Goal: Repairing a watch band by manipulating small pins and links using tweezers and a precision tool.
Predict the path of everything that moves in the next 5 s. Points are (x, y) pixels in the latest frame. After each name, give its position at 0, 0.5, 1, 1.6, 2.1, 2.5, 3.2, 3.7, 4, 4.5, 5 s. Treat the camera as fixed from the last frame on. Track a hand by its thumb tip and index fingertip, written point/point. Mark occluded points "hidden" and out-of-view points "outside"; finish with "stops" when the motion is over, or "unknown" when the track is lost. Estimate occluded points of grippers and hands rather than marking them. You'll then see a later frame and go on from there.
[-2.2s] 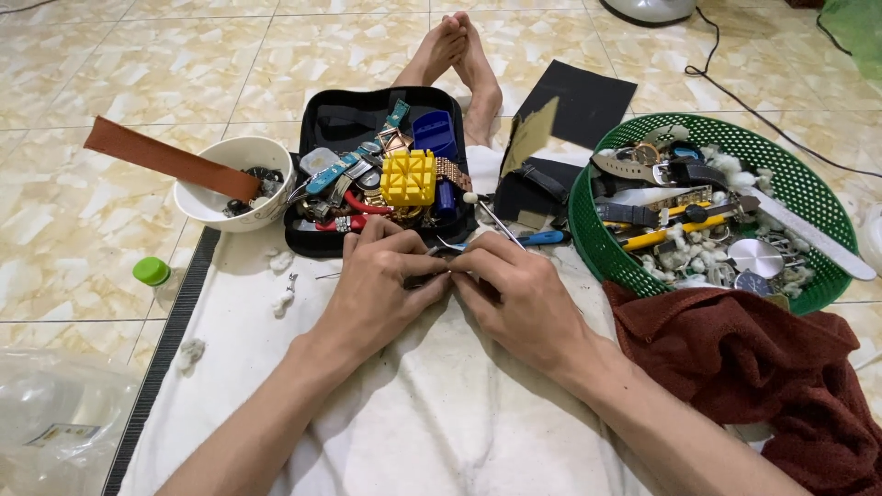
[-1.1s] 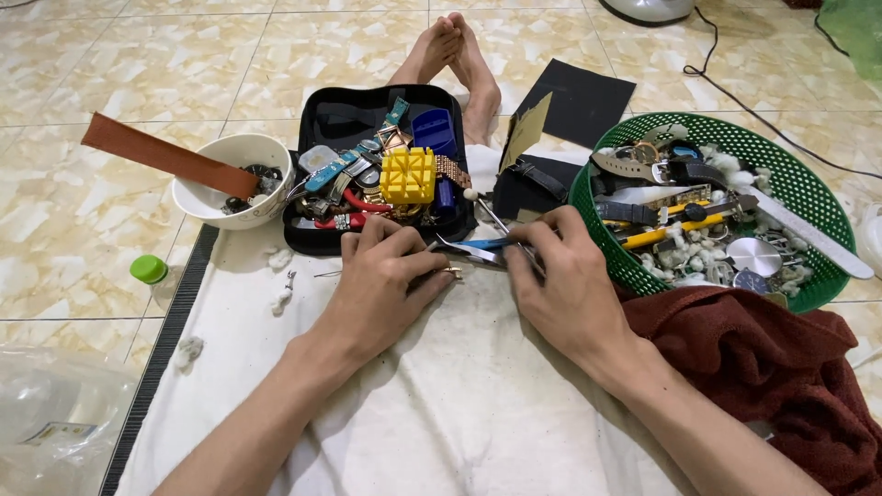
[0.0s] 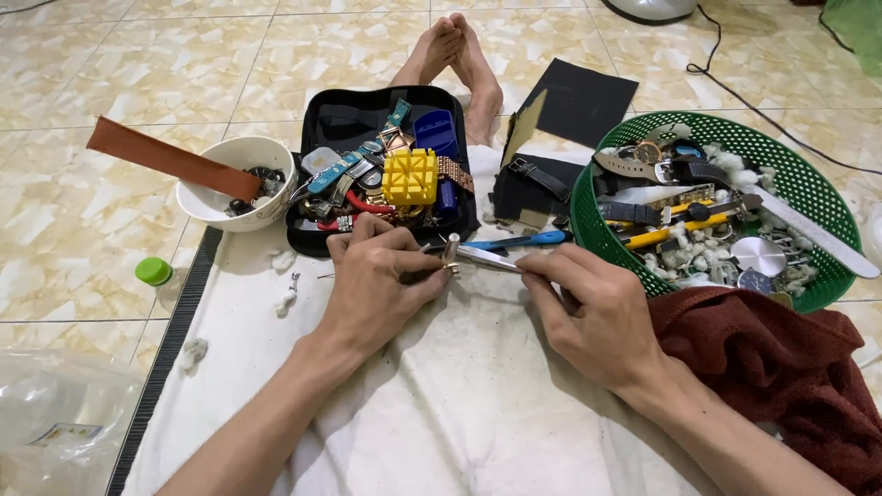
small watchmaker's hammer: (496, 263) (494, 267) (496, 262) (496, 264) (493, 266) (493, 266) (502, 246) (493, 268) (493, 270) (501, 250) (500, 253)
right hand: (527, 273)/(514, 269) (526, 276)/(515, 275) (532, 269)/(515, 268) (535, 271)/(514, 272) (531, 276)/(515, 275) (531, 277)/(511, 275) (544, 258)/(521, 255) (534, 277)/(515, 280) (527, 280)/(510, 280) (538, 263)/(516, 260) (521, 267)/(519, 256)

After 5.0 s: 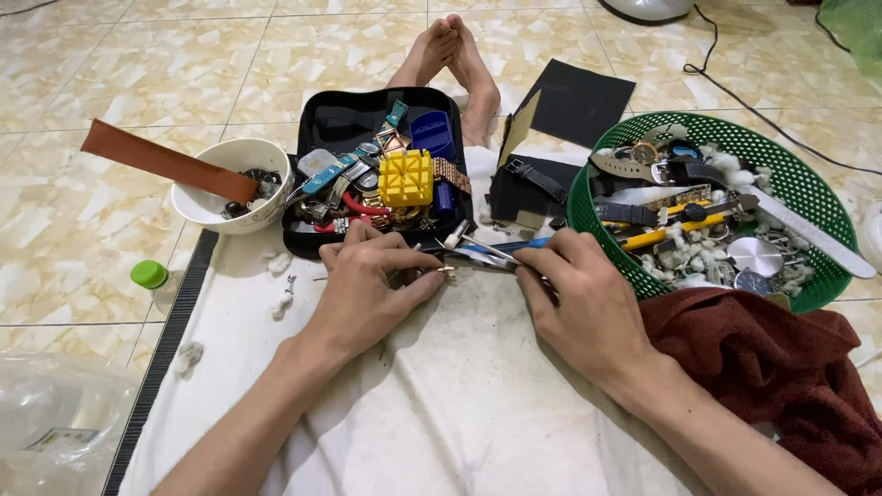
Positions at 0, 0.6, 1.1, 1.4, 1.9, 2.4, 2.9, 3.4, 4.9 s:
small watchmaker's hammer: (499, 254) (475, 237) stops
left hand: (434, 273)/(439, 269) (432, 289)/(431, 281) (431, 275)/(436, 281) (430, 269)/(436, 280) (428, 266)/(430, 283) (432, 273)/(431, 287) (428, 266)/(430, 285) (429, 263)/(427, 287) (418, 281)/(401, 274)
right hand: (520, 267)/(518, 256) (393, 360)/(389, 358) (463, 275)/(452, 260) (453, 280)/(447, 278) (456, 276)/(447, 277) (455, 278)/(447, 278) (448, 287)/(446, 280) (448, 284)/(444, 264) (460, 288)/(457, 284)

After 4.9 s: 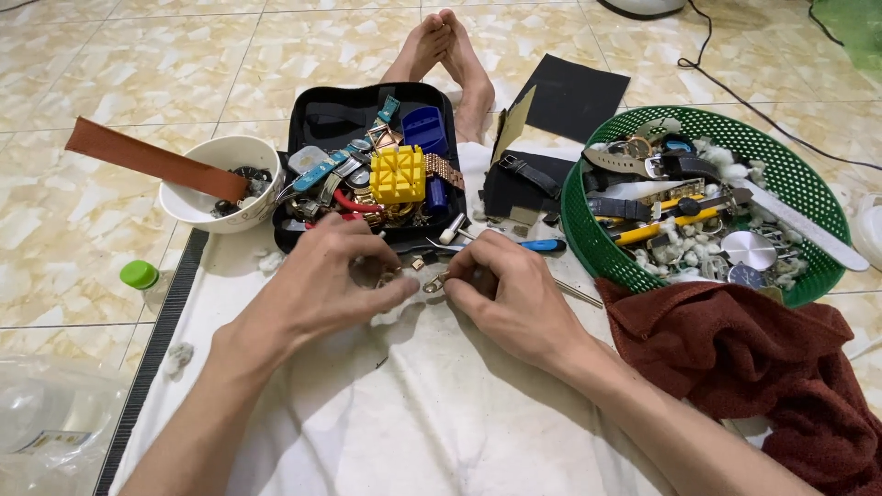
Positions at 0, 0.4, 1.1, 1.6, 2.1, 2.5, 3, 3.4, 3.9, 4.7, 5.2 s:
small watchmaker's hammer: (466, 234) (466, 234) (466, 234) (466, 234) (466, 234) (466, 234) (466, 234) (466, 234) (466, 234) (484, 238) (490, 243)
yellow band holder block: (397, 174) (397, 174) (402, 174) (429, 216) (451, 293) (450, 304) stops
gold watch band section: (436, 284) (439, 273) (447, 284) (465, 272) (458, 273) (446, 292) stops
metal watch piece with ring links: (390, 277) (383, 288) (397, 294) stops
left hand: (411, 279)/(395, 273) (380, 274)/(369, 297) (411, 198)/(404, 148) (441, 252)/(441, 158) (464, 312)/(444, 264) (433, 289)/(434, 284) (427, 305)/(427, 304) (430, 309)/(425, 307) (421, 304)/(420, 298) (386, 250)/(398, 240) (354, 282)/(378, 276)
right hand: (454, 287)/(451, 282) (459, 281)/(453, 274) (467, 287)/(448, 273) (476, 284)/(474, 274) (472, 280)/(459, 261) (455, 286)/(447, 275) (460, 296)/(449, 285) (460, 293)/(450, 283) (462, 294)/(452, 284) (506, 244)/(502, 242) (510, 251)/(499, 246)

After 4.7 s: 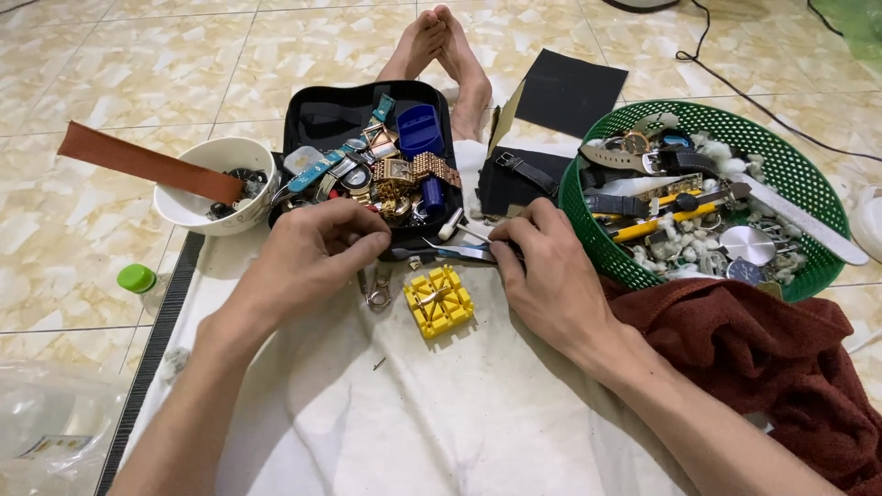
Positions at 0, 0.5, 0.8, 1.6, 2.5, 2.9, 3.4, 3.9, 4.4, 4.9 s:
small watchmaker's hammer: (477, 236) (483, 241) (485, 238) (486, 236) (483, 238) (487, 235) (485, 238) (483, 267) (479, 312) (475, 326)
thin metal pin punch: (361, 281) (362, 280) (362, 288) (381, 249) (431, 228) (433, 250) (434, 256) (432, 253) (433, 255) (434, 261)
left hand: (378, 249)/(390, 239) (346, 282)/(371, 275) (348, 279)/(367, 286) (363, 260)/(377, 254) (438, 236)/(439, 222) (439, 267)/(441, 249) (439, 270)/(441, 255) (432, 267)/(430, 250) (435, 262)/(430, 249) (437, 272)/(435, 257)
right hand: (499, 242)/(495, 240) (503, 248)/(492, 244) (504, 247)/(492, 245) (502, 242)/(490, 241) (500, 243)/(491, 241) (504, 240)/(494, 241) (502, 239)/(493, 242) (483, 281)/(469, 270) (481, 308)/(450, 295) (478, 324)/(446, 306)

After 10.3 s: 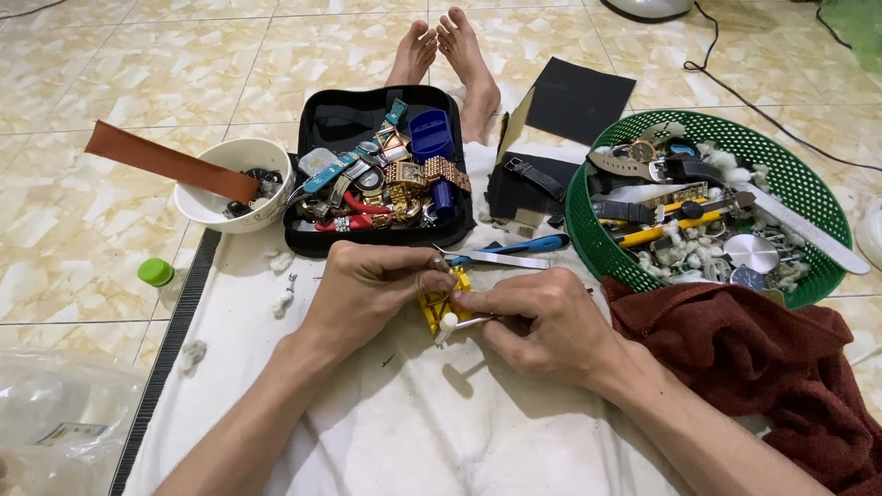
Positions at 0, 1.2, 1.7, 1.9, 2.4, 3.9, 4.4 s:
small watchmaker's hammer: (478, 320) (483, 243) (484, 228) (485, 231) (484, 236) (483, 235) (495, 242)
right hand: (484, 318)/(458, 300) (501, 248)/(487, 237) (503, 234)/(493, 221) (502, 237)/(491, 227) (500, 241)/(486, 232) (505, 240)/(490, 227) (481, 274)/(480, 261)

